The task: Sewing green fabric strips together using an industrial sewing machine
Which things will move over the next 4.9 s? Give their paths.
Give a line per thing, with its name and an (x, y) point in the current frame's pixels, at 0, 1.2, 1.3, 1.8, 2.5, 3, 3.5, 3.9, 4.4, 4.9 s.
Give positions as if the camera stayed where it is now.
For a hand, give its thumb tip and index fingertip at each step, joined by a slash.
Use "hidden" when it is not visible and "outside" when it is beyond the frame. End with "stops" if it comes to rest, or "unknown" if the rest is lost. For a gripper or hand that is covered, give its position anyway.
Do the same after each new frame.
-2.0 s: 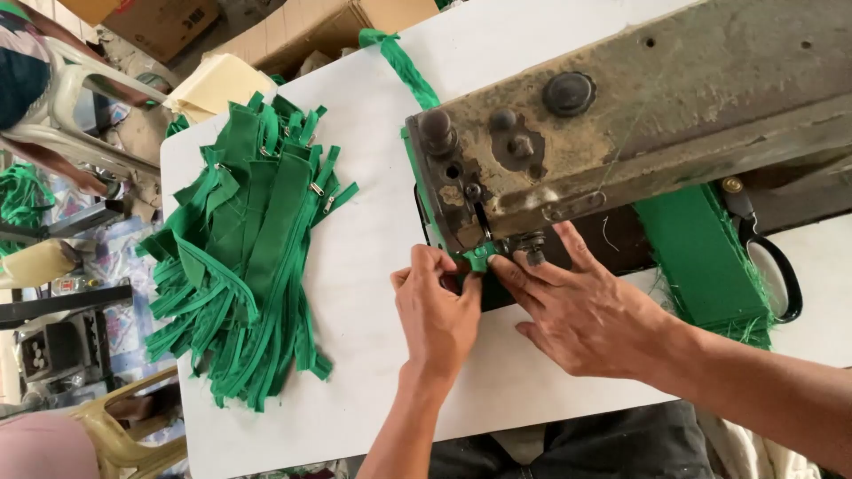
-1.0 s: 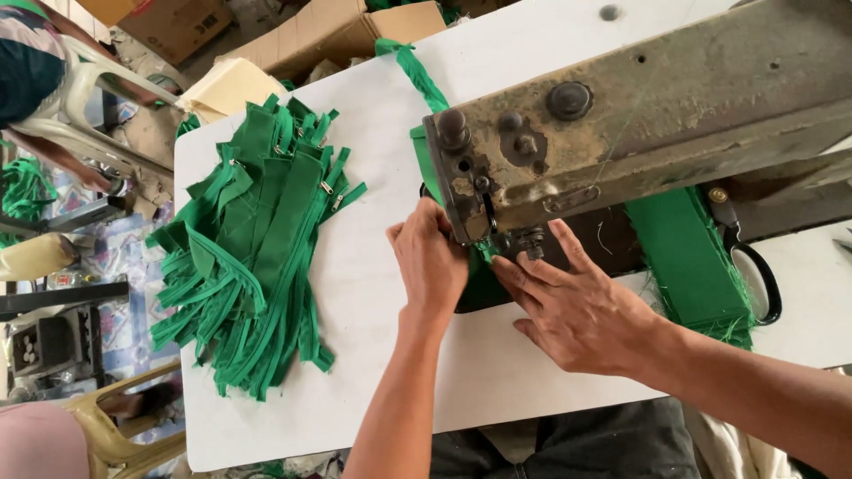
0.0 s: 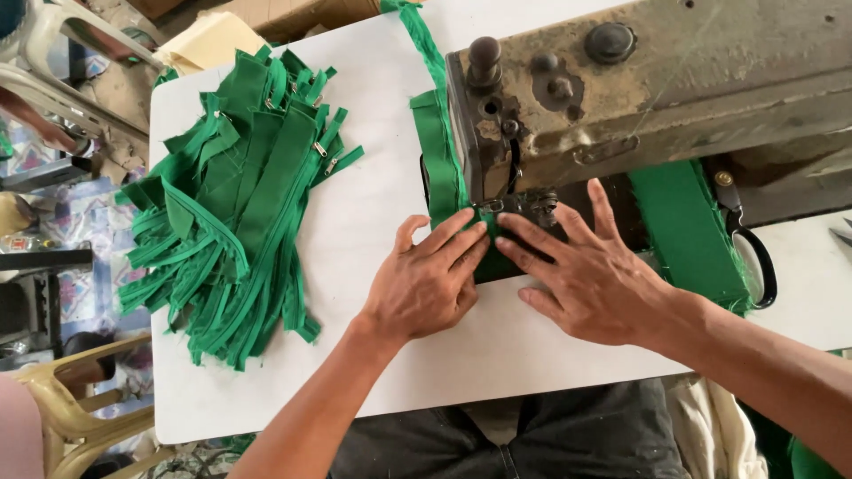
left hand: (475, 270)/(485, 239) (486, 264)/(490, 264) (484, 265)/(488, 266) (490, 263)/(489, 261) (497, 252)/(489, 241) (487, 249)/(491, 254) (491, 245)/(500, 243) (485, 242)/(471, 218) (482, 242)/(458, 209) (486, 239)/(469, 218)
right hand: (521, 294)/(500, 239) (537, 280)/(502, 238) (539, 276)/(500, 237) (536, 267)/(501, 236) (544, 246)/(495, 233) (540, 249)/(495, 232) (547, 247)/(506, 241) (540, 249)/(502, 243) (540, 252)/(510, 247) (550, 264)/(508, 250)

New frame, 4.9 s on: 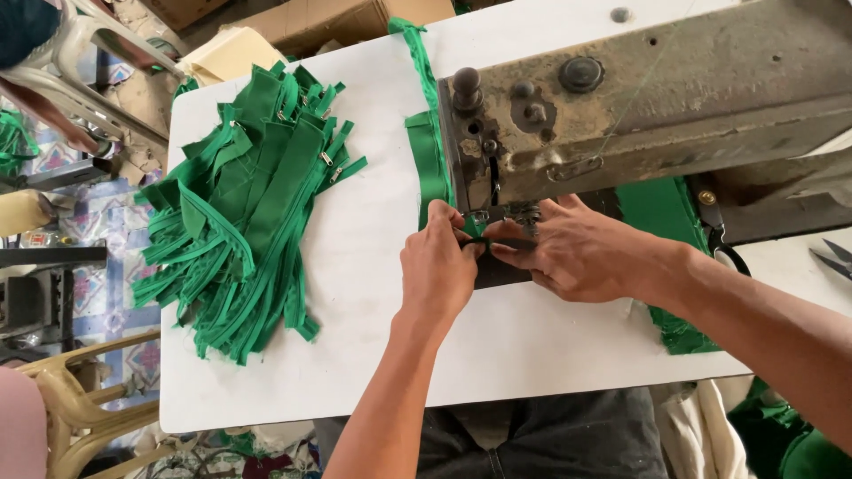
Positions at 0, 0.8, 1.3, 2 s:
left hand: (476, 250)/(461, 230) (459, 242)/(456, 229) (472, 242)/(460, 234) (474, 236)/(452, 241)
right hand: (538, 276)/(498, 261) (528, 282)/(505, 266) (524, 287)/(502, 260) (522, 300)/(497, 255)

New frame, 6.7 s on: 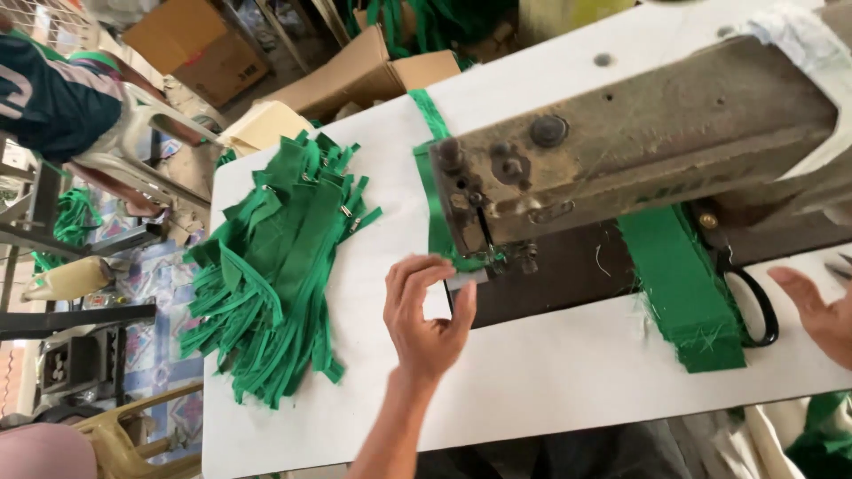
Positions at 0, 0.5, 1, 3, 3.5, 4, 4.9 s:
thin green sewing thread: hidden hidden (500, 334) (503, 234) (521, 286) (489, 321) (511, 301)
left hand: (469, 281)/(453, 276) (487, 286)/(483, 289) (502, 404)/(494, 409) (528, 246)/(502, 233) (529, 320)/(528, 330) (470, 320)/(474, 283) (561, 399)/(571, 397)

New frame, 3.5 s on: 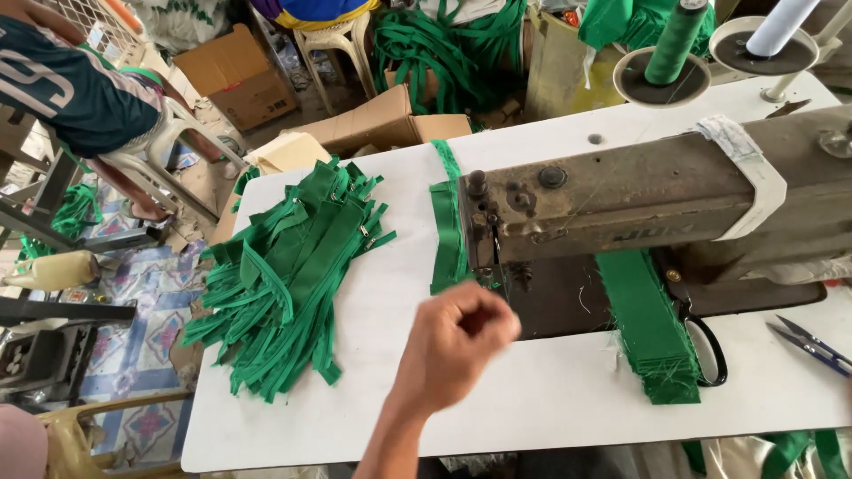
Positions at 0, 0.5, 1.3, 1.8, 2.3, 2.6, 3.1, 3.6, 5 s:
thin green sewing thread: (506, 295) (475, 331) (496, 320) (491, 315) (486, 310) (478, 285) (483, 286) stops
left hand: (510, 324)/(508, 334) (461, 318)/(467, 292) (531, 416)/(540, 418) unknown

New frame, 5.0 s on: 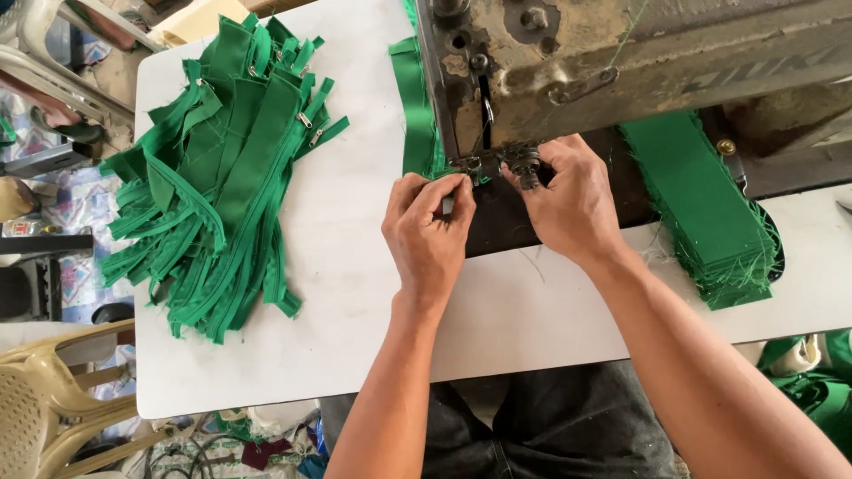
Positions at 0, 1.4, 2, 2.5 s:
thin green sewing thread: (475, 177) (474, 175) (470, 170) (497, 197)
left hand: (462, 178)/(462, 178) (462, 176)/(464, 174) (465, 174)/(459, 174) (485, 232)/(497, 207)
right hand: (511, 166)/(529, 180) (506, 186)/(509, 164) (486, 173)/(492, 168) (516, 225)/(520, 237)

